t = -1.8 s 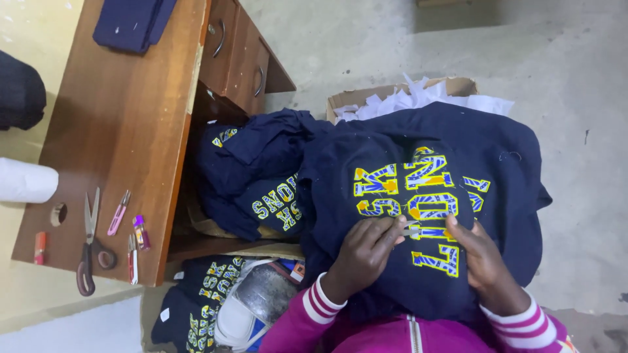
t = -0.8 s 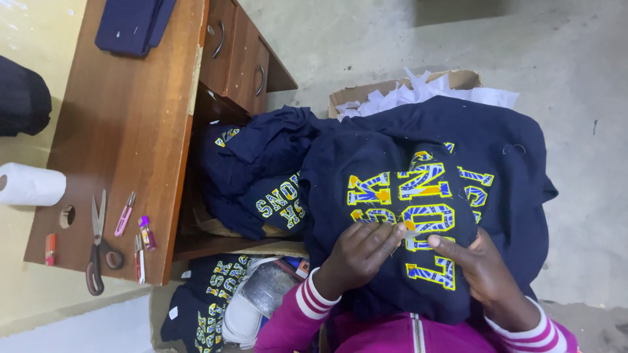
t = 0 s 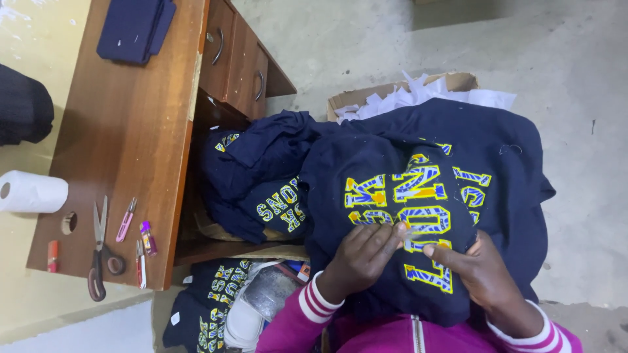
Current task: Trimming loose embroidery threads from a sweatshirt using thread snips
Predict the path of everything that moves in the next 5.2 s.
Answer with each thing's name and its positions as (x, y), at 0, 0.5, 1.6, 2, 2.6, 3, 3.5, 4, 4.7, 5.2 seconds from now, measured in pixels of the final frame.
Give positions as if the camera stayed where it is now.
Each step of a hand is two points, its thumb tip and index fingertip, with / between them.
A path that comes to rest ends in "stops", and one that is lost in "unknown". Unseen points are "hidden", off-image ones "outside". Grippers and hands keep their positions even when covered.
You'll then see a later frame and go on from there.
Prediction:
navy sweatshirt with ISK LIONS lettering: (392, 206) (389, 199) (387, 208) (387, 209) (384, 212) (383, 213) (381, 215) (380, 215) (379, 218) (395, 207)
small metal thread snips: (406, 237) (414, 237) (420, 247) (420, 247) (423, 247) (421, 248) (421, 246) (421, 246) (413, 244) (377, 218)
left hand: (400, 242)/(402, 227) (412, 247)/(412, 227) (416, 254)/(420, 239) (416, 255)/(418, 239) (419, 254)/(417, 233) (418, 255)/(416, 233) (416, 253)/(414, 236) (416, 256)/(416, 239) (407, 254)/(407, 238) (374, 228)/(374, 207)
right hand: (422, 248)/(416, 222) (447, 231)/(433, 216) (447, 238)/(435, 226) (447, 242)/(436, 230) (442, 249)/(437, 237) (441, 249)/(437, 238) (445, 250)/(434, 233) (443, 250)/(432, 233) (440, 254)/(433, 237) (452, 237)/(437, 217)

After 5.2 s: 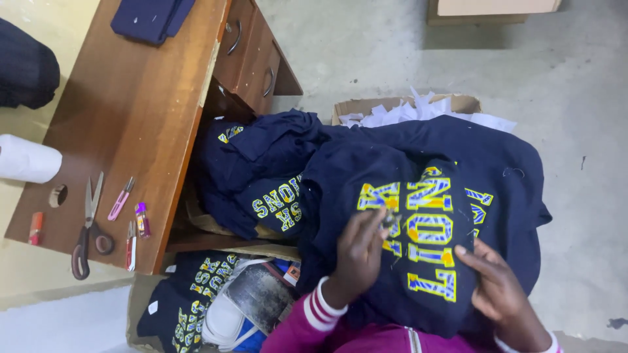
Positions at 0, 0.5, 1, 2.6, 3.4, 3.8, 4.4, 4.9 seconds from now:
navy sweatshirt with ISK LIONS lettering: (402, 214) (395, 221) (435, 191) (426, 208) (440, 212) stops
small metal thread snips: (389, 222) (419, 266) (402, 289) (425, 252) (439, 259) (448, 265) stops
left hand: (385, 231)/(387, 211) (423, 278)/(434, 255) (409, 312)/(421, 271) (423, 256)/(426, 244) (436, 264)/(439, 248) (439, 270)/(444, 252) (443, 273)/(452, 260) (441, 273)/(450, 257)
right hand: (457, 249)/(443, 229) (429, 209)/(418, 202) (446, 223)/(432, 211) (468, 251)/(448, 239) (460, 269)/(454, 254) (455, 269)/(449, 258) (471, 271)/(455, 276) (468, 275)/(469, 295)

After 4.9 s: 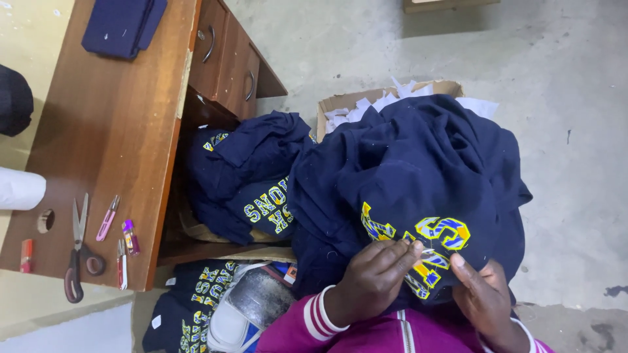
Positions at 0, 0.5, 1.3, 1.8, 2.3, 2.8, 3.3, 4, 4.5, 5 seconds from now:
navy sweatshirt with ISK LIONS lettering: (414, 203) (414, 203) (411, 205) (414, 203) (418, 202) (421, 202) (416, 201) (402, 202) stops
small metal thread snips: (422, 254) (417, 248) (412, 249) (421, 249) (447, 261) (450, 263) (437, 253) (415, 257) (410, 255) (398, 251)
left hand: (415, 263)/(421, 247) (416, 252)/(413, 237) (410, 251)/(410, 236) (414, 252)/(417, 240) (443, 266)/(445, 249) (442, 271)/(447, 255) (434, 258)/(431, 238) (415, 262)/(407, 243) (404, 262)/(404, 247) (395, 254)/(388, 236)
right hand: (447, 261)/(450, 280) (444, 261)/(437, 249) (437, 260)/(432, 258) (446, 258)/(441, 242) (477, 248)/(455, 240) (483, 255)/(461, 256) (458, 260)/(461, 277) (414, 256)/(417, 241) (411, 251)/(414, 242) (430, 247)/(435, 236)

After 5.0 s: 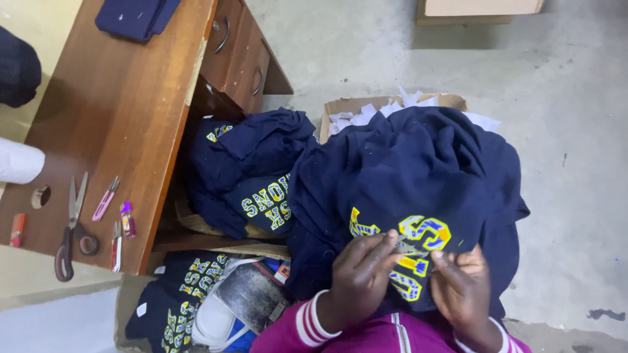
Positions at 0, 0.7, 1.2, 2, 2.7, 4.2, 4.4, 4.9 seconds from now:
navy sweatshirt with ISK LIONS lettering: (410, 206) (424, 202) (426, 206) (424, 206) (427, 206) (423, 209) stops
small metal thread snips: (403, 250) (430, 243) (432, 252) (430, 250) (437, 267) (426, 251) (429, 252) (431, 250)
left hand: (399, 253)/(395, 234) (429, 251)/(432, 235) (428, 257)/(433, 242) (425, 256)/(430, 241) (434, 272)/(438, 256) (416, 254)/(423, 242) (418, 253)/(426, 242) (417, 258)/(427, 246)
right hand: (432, 251)/(438, 241) (467, 238)/(451, 222) (468, 239)/(446, 225) (464, 243)/(439, 235) (474, 242)/(462, 234) (452, 273)/(465, 242) (457, 273)/(464, 246) (453, 278)/(464, 250)

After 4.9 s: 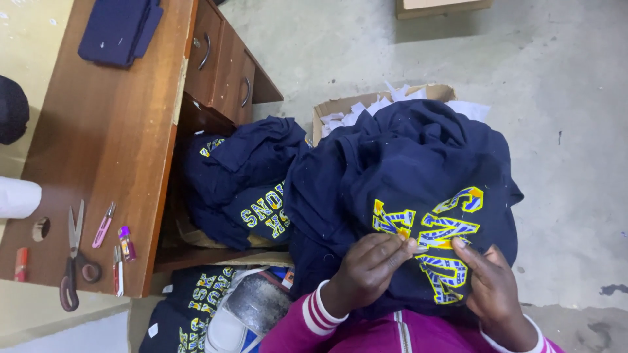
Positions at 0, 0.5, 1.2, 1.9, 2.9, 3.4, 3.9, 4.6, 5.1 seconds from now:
small metal thread snips: (418, 249) (400, 250) (403, 256) (406, 238) (405, 244) (401, 237) (399, 237) (417, 219) (386, 237)
left hand: (406, 258)/(413, 245) (403, 256)/(392, 236) (405, 261)/(396, 245) (397, 244)/(403, 232) (400, 243)/(402, 236) (402, 240)/(399, 227) (396, 235)/(399, 233) (414, 225)/(415, 210) (384, 247)/(377, 227)
right hand: (451, 272)/(459, 242) (439, 268)/(449, 242) (451, 268)/(455, 230) (445, 272)/(446, 245) (440, 273)/(438, 238) (437, 278)/(435, 247) (441, 277)/(439, 241) (472, 237)/(440, 211) (441, 278)/(458, 244)

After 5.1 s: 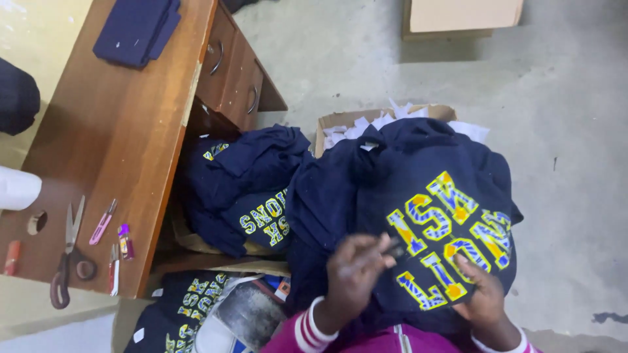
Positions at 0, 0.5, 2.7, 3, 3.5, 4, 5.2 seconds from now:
small metal thread snips: (392, 249) (410, 262) (406, 253) (403, 247) (427, 269) (428, 266) (421, 258)
left hand: (390, 259)/(384, 238) (402, 269)/(405, 257) (402, 253)/(399, 243) (399, 252)/(399, 240) (423, 273)/(421, 256) (426, 271)/(422, 255) (415, 263)/(412, 249)

